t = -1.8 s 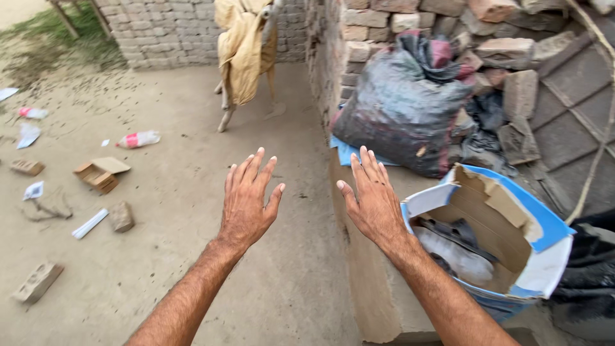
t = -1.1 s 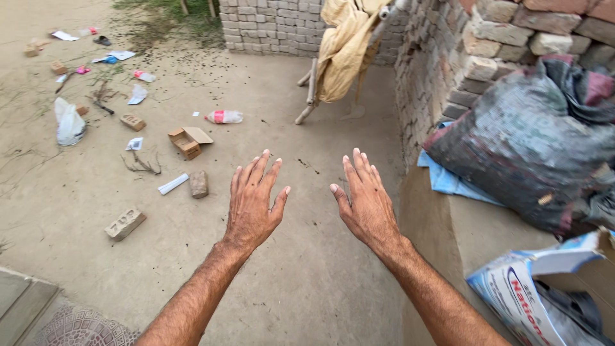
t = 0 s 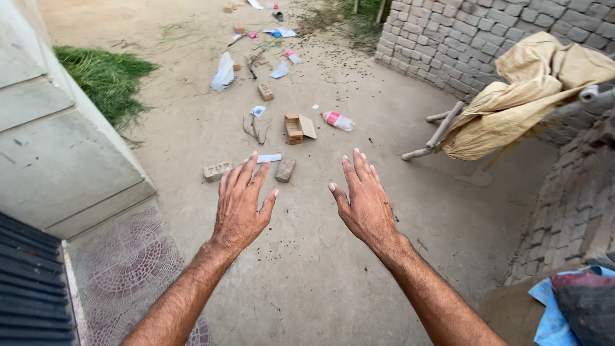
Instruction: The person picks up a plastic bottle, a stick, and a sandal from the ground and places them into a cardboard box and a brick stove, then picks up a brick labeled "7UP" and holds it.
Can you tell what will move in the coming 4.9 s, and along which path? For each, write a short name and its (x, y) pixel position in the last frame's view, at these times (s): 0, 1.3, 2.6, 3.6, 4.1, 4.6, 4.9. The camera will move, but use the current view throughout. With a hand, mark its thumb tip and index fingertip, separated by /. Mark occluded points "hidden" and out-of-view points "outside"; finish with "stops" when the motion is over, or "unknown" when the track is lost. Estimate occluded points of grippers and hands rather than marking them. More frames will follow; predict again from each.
left hand: (274, 194)/(264, 163) (175, 142)/(163, 115) (158, 100)/(146, 78) unknown
right hand: (332, 187)/(346, 159) (234, 139)/(245, 117) (213, 95)/(218, 76) (194, 86)/(201, 69) (194, 84)/(202, 68) (201, 82)/(206, 66) (201, 84)/(205, 69)

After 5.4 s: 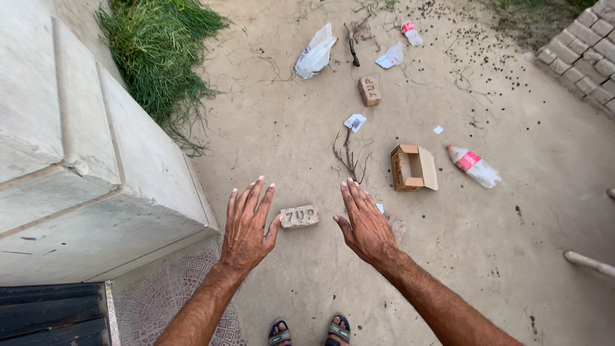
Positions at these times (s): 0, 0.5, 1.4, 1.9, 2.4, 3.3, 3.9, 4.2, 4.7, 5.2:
left hand: (278, 217)/(271, 187) (285, 212)/(279, 187) (293, 235)/(289, 213) (298, 238)/(289, 212) (296, 235)/(290, 211) (293, 236)/(284, 210) stops
right hand: (335, 216)/(345, 185) (325, 215)/(333, 190) (316, 231)/(322, 209) (314, 235)/(318, 211) (318, 235)/(320, 207) stops

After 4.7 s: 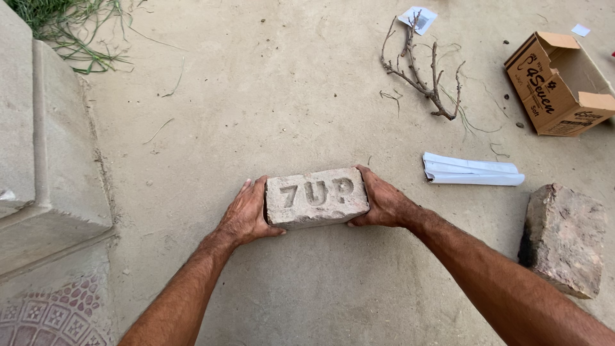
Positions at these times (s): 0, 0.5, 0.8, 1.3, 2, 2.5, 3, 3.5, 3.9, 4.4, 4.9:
pale brick stamped 7UP: (316, 197) (317, 198) (317, 200) (316, 208) (318, 211) (317, 213) (324, 210) (331, 205) (335, 190) (352, 136) hidden
left hand: (284, 237)/(268, 178) (285, 240)/(264, 177) (283, 241)/(266, 181) (279, 251)/(264, 191) (283, 254)/(267, 190) (280, 256)/(266, 193) (281, 256)/(268, 188) (280, 260)/(265, 179) (272, 248)/(258, 155) (249, 218)/(232, 78) unknown
right hand: (349, 226)/(359, 166) (351, 228)/(355, 166) (352, 229)/(358, 165) (353, 238)/(358, 176) (355, 242)/(356, 180) (355, 245)/(358, 184) (367, 246)/(368, 178) (381, 251)/(384, 169) (390, 245)/(395, 149) (441, 208)/(439, 60) unknown

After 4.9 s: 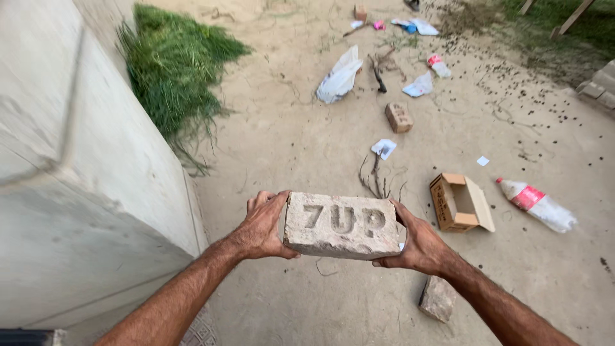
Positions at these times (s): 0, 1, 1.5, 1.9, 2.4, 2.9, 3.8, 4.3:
pale brick stamped 7UP: (342, 225) (483, 195) outside outside outside outside hidden hidden
left hand: (294, 260)/(291, 194) (344, 294)/(306, 102) (457, 334)/(376, 97) outside/(451, 94) outside/(492, 89) outside unknown
right hand: (377, 267)/(387, 197) outside outside outside outside unknown

